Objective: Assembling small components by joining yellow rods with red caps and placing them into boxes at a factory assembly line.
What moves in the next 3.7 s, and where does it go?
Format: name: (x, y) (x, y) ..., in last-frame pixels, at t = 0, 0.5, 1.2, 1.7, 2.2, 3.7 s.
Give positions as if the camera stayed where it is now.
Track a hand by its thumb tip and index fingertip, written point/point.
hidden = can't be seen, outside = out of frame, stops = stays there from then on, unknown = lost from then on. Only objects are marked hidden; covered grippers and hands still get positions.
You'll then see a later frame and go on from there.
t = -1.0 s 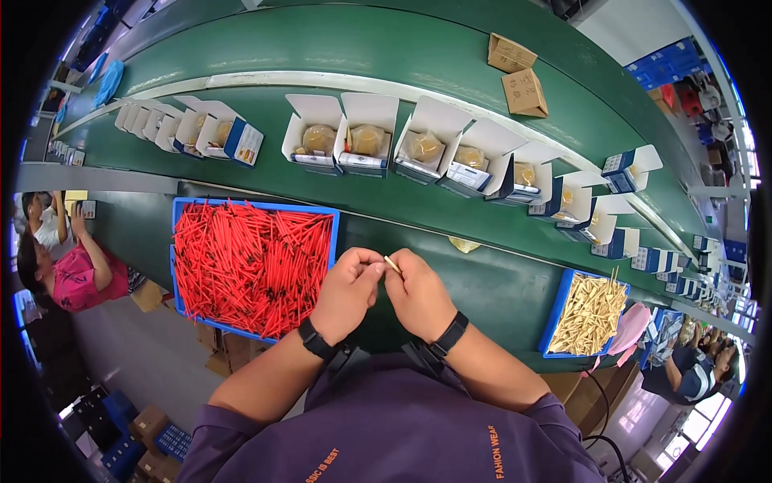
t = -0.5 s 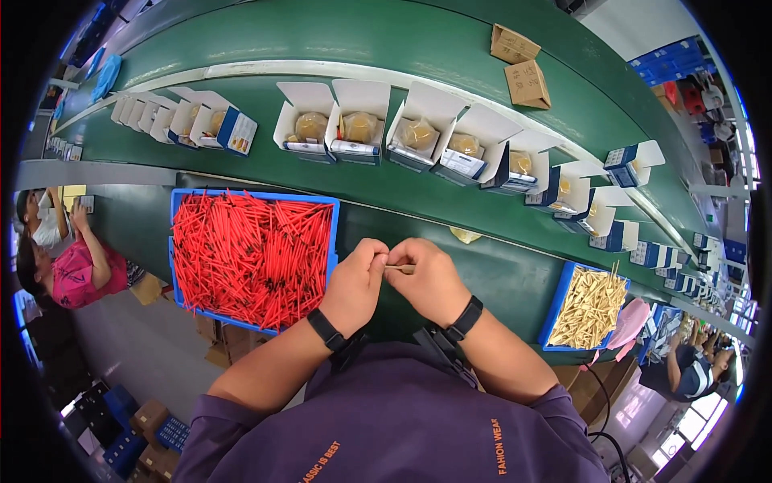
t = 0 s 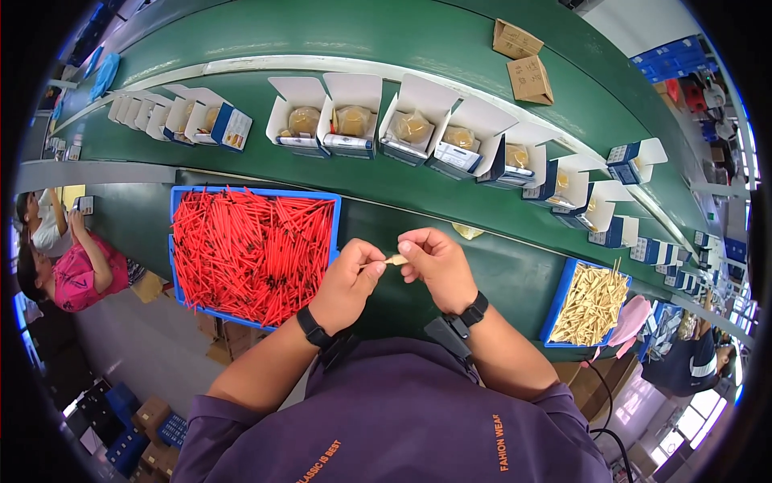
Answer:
pale yellow wooden stick: (396, 260) (391, 242) (388, 243) hidden hidden hidden
open blue and white box: (558, 184) (558, 184) (558, 184) (558, 184) (558, 184) (573, 194)
left hand: (379, 262)/(379, 260) (371, 254)/(371, 252) (362, 256)/(372, 250) (315, 269)/(315, 253) (325, 278)/(323, 257) (472, 160)/(458, 159)
right hand: (399, 247)/(398, 246) (381, 253)/(376, 249) (396, 235)/(388, 233) (381, 122)/(390, 125) (383, 129)/(388, 128) (553, 196)/(553, 201)

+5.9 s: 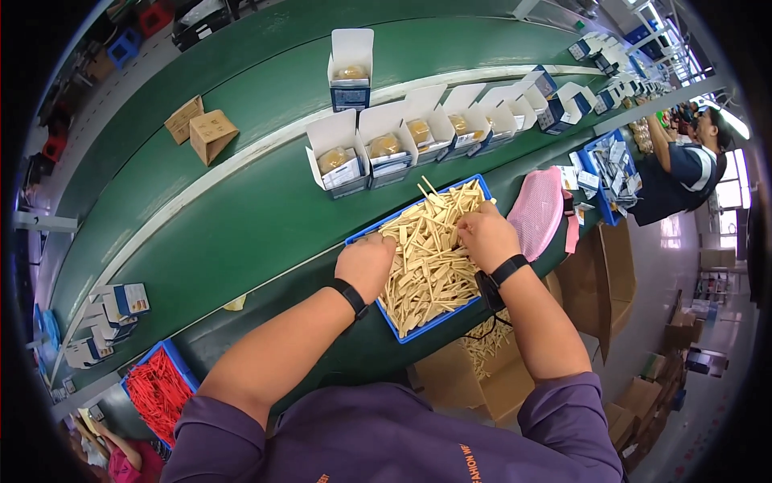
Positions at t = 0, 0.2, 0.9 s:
left hand: (384, 256)/(382, 250) (385, 258)/(383, 255) (228, 353)/(223, 347)
right hand: (462, 232)/(463, 225) (462, 230)/(463, 224) (277, 334)/(271, 325)

